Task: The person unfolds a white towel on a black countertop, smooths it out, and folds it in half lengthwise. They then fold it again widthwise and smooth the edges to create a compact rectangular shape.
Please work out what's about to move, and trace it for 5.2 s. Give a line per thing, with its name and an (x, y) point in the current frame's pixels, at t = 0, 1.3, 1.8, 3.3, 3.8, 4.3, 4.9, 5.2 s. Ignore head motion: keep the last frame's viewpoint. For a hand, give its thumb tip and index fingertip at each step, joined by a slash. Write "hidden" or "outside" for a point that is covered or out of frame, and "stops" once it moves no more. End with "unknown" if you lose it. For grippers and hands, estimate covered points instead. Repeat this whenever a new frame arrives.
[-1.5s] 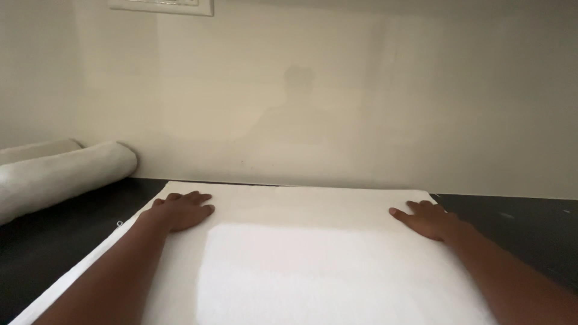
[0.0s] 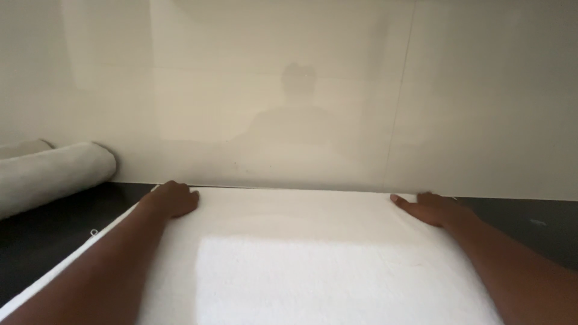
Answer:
white towel: (307, 260) (293, 261) (293, 263) (294, 263) (297, 260) stops
left hand: (193, 194)/(184, 200) (229, 203)/(230, 191) (211, 194)/(205, 188) (241, 200)/(237, 189) (210, 197)/(182, 190) (192, 196)/(166, 189) (215, 181)/(208, 173) (225, 212)/(221, 202)
right hand: (393, 197)/(420, 198) (370, 202)/(370, 197) (399, 201)/(423, 207) (366, 204)/(373, 201) (405, 204)/(421, 205) (395, 202)/(417, 196) (389, 189)/(420, 202) (366, 201)/(396, 224)

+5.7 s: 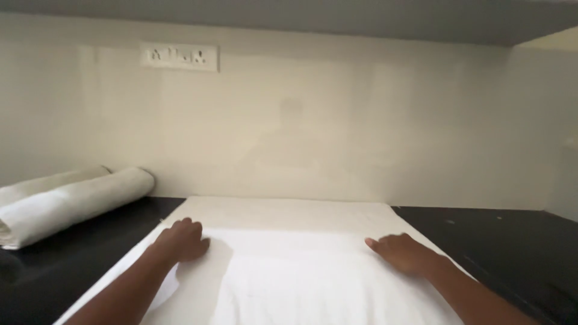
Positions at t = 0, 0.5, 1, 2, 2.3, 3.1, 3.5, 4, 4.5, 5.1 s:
white towel: (289, 265) (298, 268) (286, 270) (281, 272) (284, 268) (286, 266) (284, 267) (282, 272) (282, 269) (281, 278)
left hand: (207, 240)/(196, 234) (186, 251)/(174, 243) (150, 251)/(148, 248) (112, 264)/(101, 271) (97, 269)/(105, 266) (104, 273)/(97, 276) (95, 271)/(99, 266) (50, 317)/(93, 285) outside/(94, 288) (49, 306)/(95, 293)
right hand: (368, 238)/(382, 249) (409, 260)/(424, 252) (422, 265)/(423, 259) (439, 267)/(453, 282) (456, 275)/(472, 287) (465, 281)/(479, 284) (480, 291)/(481, 296) outside/(473, 298) outside/(473, 300) (490, 310)/(505, 317)

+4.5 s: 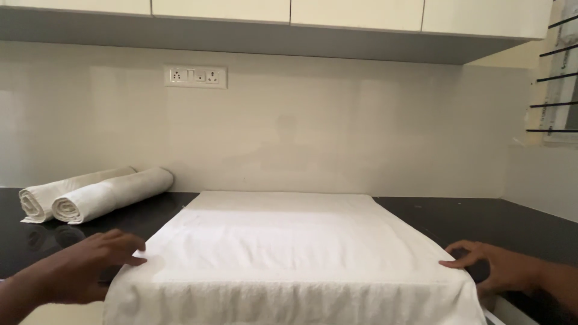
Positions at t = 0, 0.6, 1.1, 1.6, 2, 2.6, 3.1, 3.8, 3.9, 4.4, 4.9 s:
white towel: (291, 249) (291, 254) (291, 248) (288, 250) (290, 253) (290, 253) (292, 253) (293, 244) (295, 241) stops
left hand: (120, 294)/(144, 265) (115, 275)/(149, 265) (128, 252)/(136, 253) (150, 229)/(139, 255) (166, 238)/(153, 256) (113, 301)/(140, 274) (130, 285)/(157, 271) (153, 219)/(162, 228) (150, 218)/(160, 227) (156, 221)/(157, 230) (157, 232)/(149, 243)
right hand: (470, 303)/(443, 271) (451, 272)/(464, 279) (449, 242)/(448, 251) (449, 247)/(444, 245) (446, 245)/(435, 241) (448, 245)/(436, 232) (441, 242)/(436, 238) (461, 231)/(454, 234) (465, 228)/(456, 231) (455, 233)/(449, 235) (449, 241)/(447, 248)

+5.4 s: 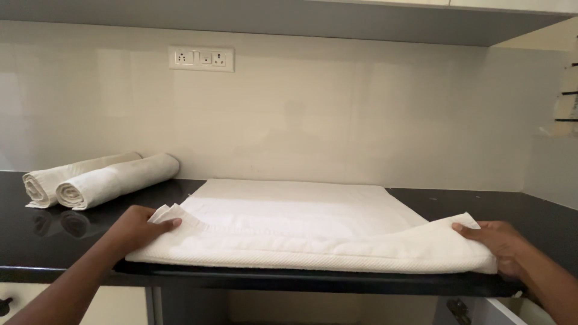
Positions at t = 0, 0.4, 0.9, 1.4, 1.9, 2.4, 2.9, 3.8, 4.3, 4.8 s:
left hand: (178, 222)/(166, 228) (171, 209)/(168, 227) (169, 211)/(165, 225) (166, 222)/(157, 232) (170, 190)/(170, 196) (180, 210)/(176, 212) (178, 209)/(172, 216) (179, 210)/(172, 218) (177, 212)/(169, 219) (177, 207)/(170, 211)
right hand: (457, 227)/(464, 234) (459, 214)/(459, 234) (463, 229)/(464, 241) (459, 232)/(470, 245) (455, 200)/(458, 207) (446, 225)/(453, 232) stops

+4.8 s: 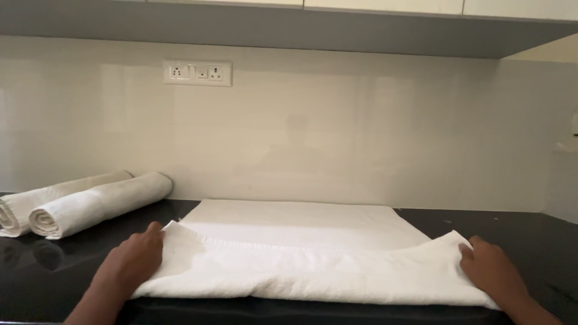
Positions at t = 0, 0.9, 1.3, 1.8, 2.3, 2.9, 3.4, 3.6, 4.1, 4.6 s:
left hand: (161, 236)/(153, 239) (167, 208)/(161, 215) (180, 229)/(170, 233) (176, 231)/(167, 236) (174, 235)/(168, 238) (172, 234)/(166, 236) (169, 236)/(162, 240) (173, 225)/(167, 228) (174, 213)/(166, 218) (181, 225)/(172, 231)
right hand: (462, 253)/(471, 261) (455, 216)/(457, 227) (442, 239)/(450, 249) (446, 247)/(451, 253) (457, 252)/(462, 257) (460, 253)/(465, 258) (453, 248)/(462, 256) (454, 235)/(459, 244) (448, 219)/(455, 227) (444, 237)/(453, 246)

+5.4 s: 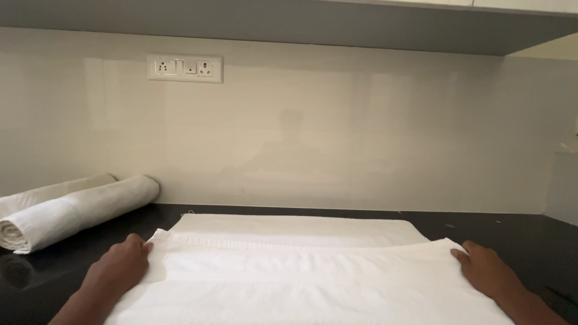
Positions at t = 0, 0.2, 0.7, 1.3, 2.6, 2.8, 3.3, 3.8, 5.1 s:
left hand: (149, 244)/(137, 254) (149, 245)/(137, 252) (154, 226)/(148, 227) (157, 242)/(149, 240) (154, 238)/(148, 240) (156, 219)/(149, 222) (158, 239)/(151, 242) (159, 237)/(150, 244) (166, 227)/(160, 223)
right hand: (454, 253)/(466, 265) (453, 253)/(462, 263) (456, 237)/(459, 247) (449, 248)/(456, 257) (450, 248)/(456, 251) (453, 232)/(457, 239) (444, 247)/(450, 247) (446, 250)/(452, 254) (438, 230)/(444, 235)

